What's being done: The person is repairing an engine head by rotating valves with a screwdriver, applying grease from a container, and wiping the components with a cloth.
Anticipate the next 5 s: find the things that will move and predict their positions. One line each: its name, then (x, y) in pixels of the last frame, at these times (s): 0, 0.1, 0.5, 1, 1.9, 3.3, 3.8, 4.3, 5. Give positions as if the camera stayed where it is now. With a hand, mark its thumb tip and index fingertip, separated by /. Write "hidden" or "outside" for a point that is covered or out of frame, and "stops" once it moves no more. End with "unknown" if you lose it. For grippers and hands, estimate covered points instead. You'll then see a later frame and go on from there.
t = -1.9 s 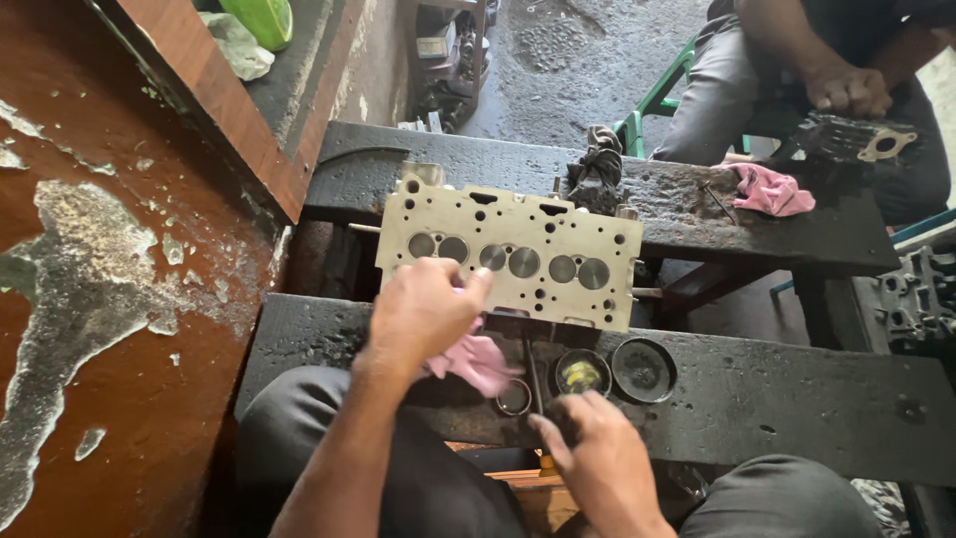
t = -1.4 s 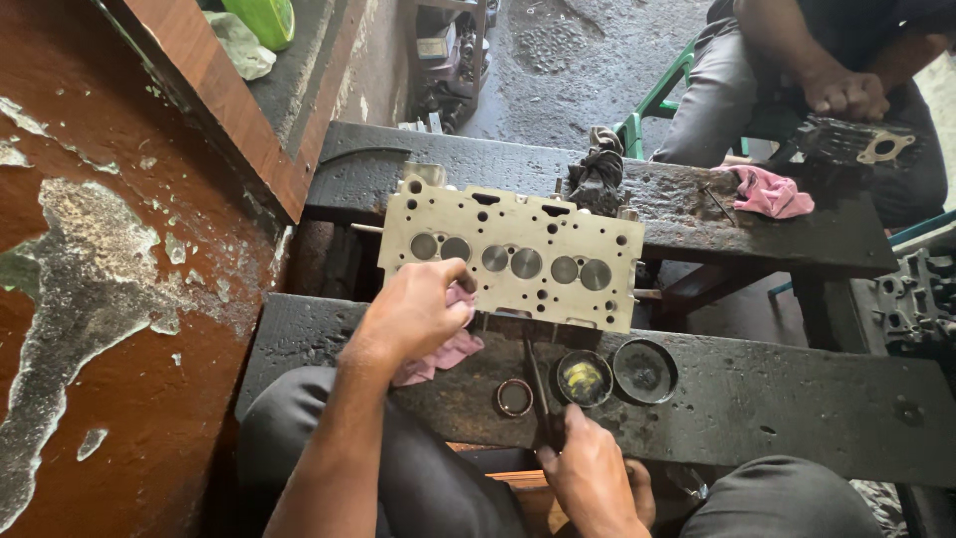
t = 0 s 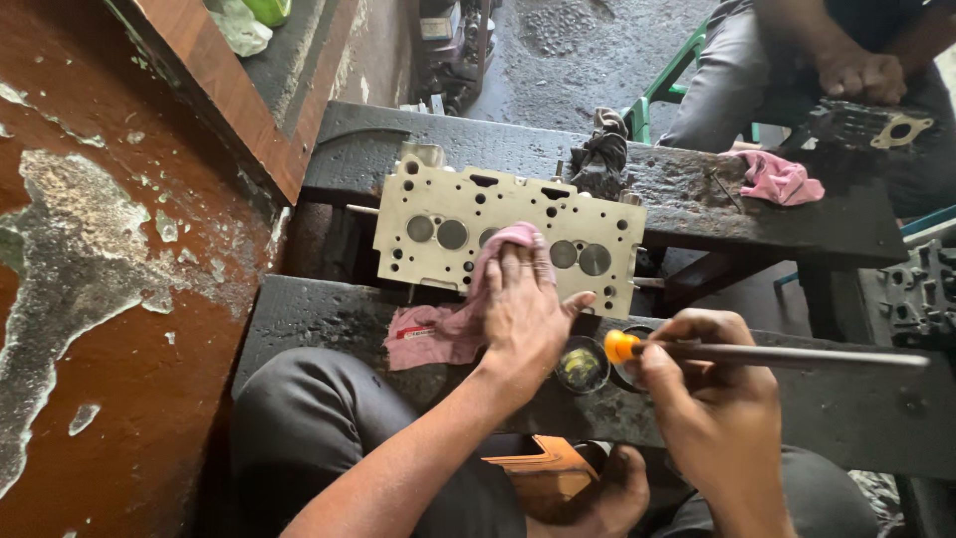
pink cloth: (463, 311) (458, 313) (420, 296) (400, 345) stops
screwdriver-like lapping stick with orange tip: (754, 354) (729, 347) (619, 292) (553, 258) (533, 249) (528, 249) (525, 258) (539, 255) (550, 248)
left hand: (593, 292)/(531, 232) (589, 308)/(525, 256) (499, 245)/(465, 256) (388, 242)/(348, 240) (410, 193)/(373, 203) (414, 195)/(371, 203) (520, 252)/(485, 182) (579, 223)/(560, 137) (655, 337)/(583, 227)
right hand: (652, 351)/(661, 340) (635, 336)/(643, 320) (571, 283)/(576, 265) (527, 264)/(527, 250) (532, 250)/(527, 225) (514, 233)/(553, 221) (614, 135)/(554, 180) (594, 161)/(639, 110) (632, 142)/(635, 98)

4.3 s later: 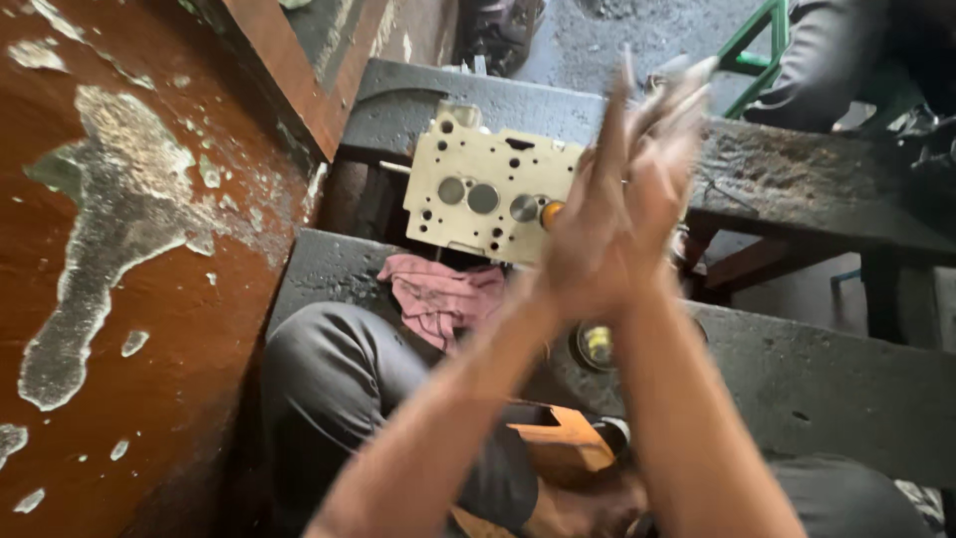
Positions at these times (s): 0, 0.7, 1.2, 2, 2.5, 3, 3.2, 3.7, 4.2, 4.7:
screwdriver-like lapping stick with orange tip: (575, 217) (588, 210) (564, 214) (556, 220) (567, 218) (577, 215) (581, 214) (578, 215) stops
left hand: (625, 178)/(612, 91) (691, 304)/(629, 182) (627, 186)/(601, 99) (617, 182)/(569, 74) (566, 73)/(576, 13) (631, 166)/(604, 78) (644, 215)/(591, 116) (556, 79)/(587, 41) (578, 88)/(584, 13) (670, 228)/(608, 129)
right hand: (644, 121)/(697, 70) (687, 104)/(695, 58) (638, 181)/(625, 128) (644, 130)/(642, 88) (618, 181)/(618, 137) (637, 140)/(640, 103) (656, 115)/(662, 81) (594, 203)/(603, 154) (621, 190)/(627, 142) (672, 123)/(678, 81)

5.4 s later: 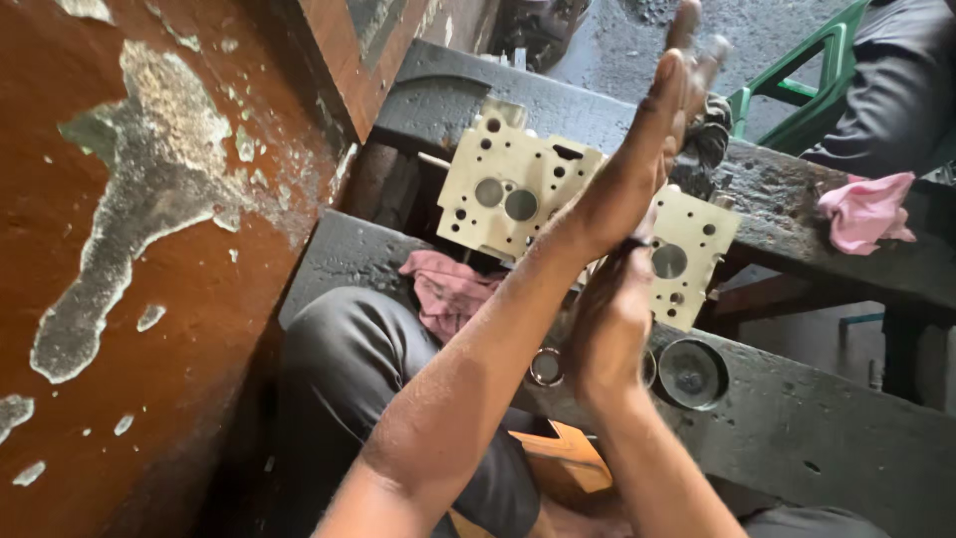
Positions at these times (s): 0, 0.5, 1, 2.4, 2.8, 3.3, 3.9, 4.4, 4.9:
screwdriver-like lapping stick with orange tip: hidden hidden (636, 236) (634, 240) (659, 220) (666, 243) (636, 235) stops
left hand: (691, 103)/(686, 27) (689, 181)/(693, 92) (749, 366)/(681, 224) (492, 113)/(472, 128) stops
right hand: (642, 234)/(656, 179) (655, 194)/(669, 139) (755, 126)/(751, 85) (643, 241)/(666, 238) (689, 225)/(669, 217) (660, 238)/(661, 225) (649, 247)/(651, 216) (652, 242)/(658, 233) (640, 240)/(631, 233)

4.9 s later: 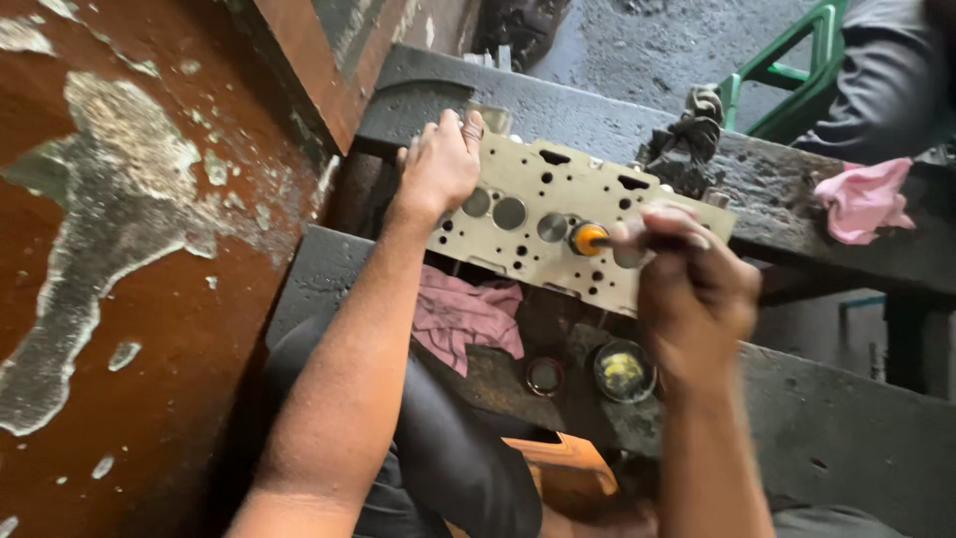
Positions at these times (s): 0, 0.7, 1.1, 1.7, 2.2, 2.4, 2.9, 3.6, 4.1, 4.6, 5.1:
screwdriver-like lapping stick with orange tip: (624, 239) (611, 242) (606, 243) (614, 225) (620, 246) (611, 239) (609, 240) (588, 239) (589, 240) (591, 240) (629, 240)
left hand: (476, 118)/(456, 130) (477, 119)/(457, 132) (473, 117)/(455, 129) (472, 119)/(453, 132) (475, 118)/(456, 128) (475, 118)/(456, 131) (475, 117)/(456, 130) (511, 127)/(491, 93) (672, 201)/(672, 104) (708, 243)/(670, 92) (751, 383)/(689, 250)
right hand: (627, 245)/(618, 238) (618, 236)/(623, 224) (617, 244)/(658, 252) (609, 235)/(637, 224) (638, 246)/(648, 232) (667, 253)/(654, 236) (641, 223)/(658, 257) (653, 151)/(653, 227) (661, 234)/(586, 223) (727, 171)/(683, 143) (794, 111)/(779, 72)

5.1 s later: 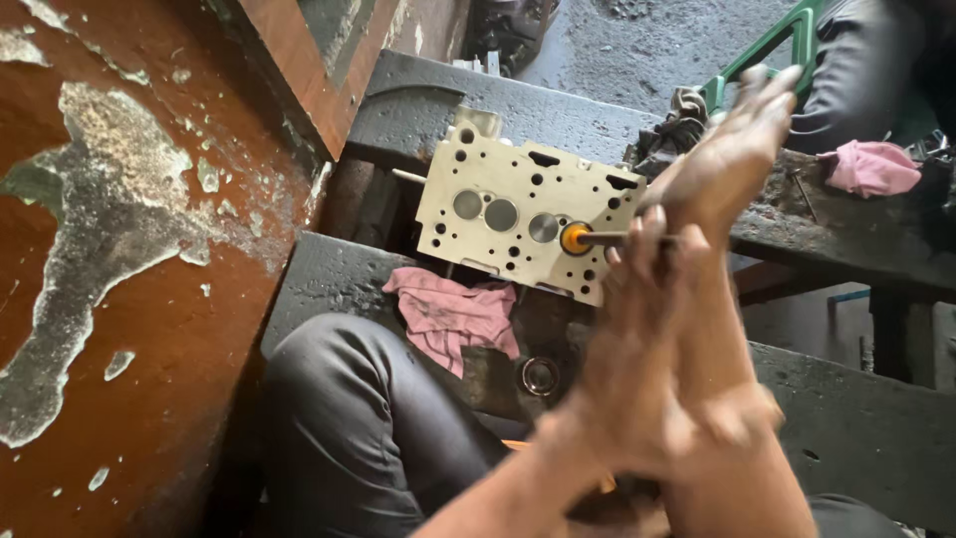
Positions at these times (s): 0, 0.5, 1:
screwdriver-like lapping stick with orange tip: (615, 238) (614, 229) (582, 237)
left hand: (737, 375)/(671, 245) (770, 378)/(691, 212) (681, 209)/(627, 82)
right hand: (773, 106)/(757, 68) (738, 121)/(781, 67) (675, 184)/(689, 139)

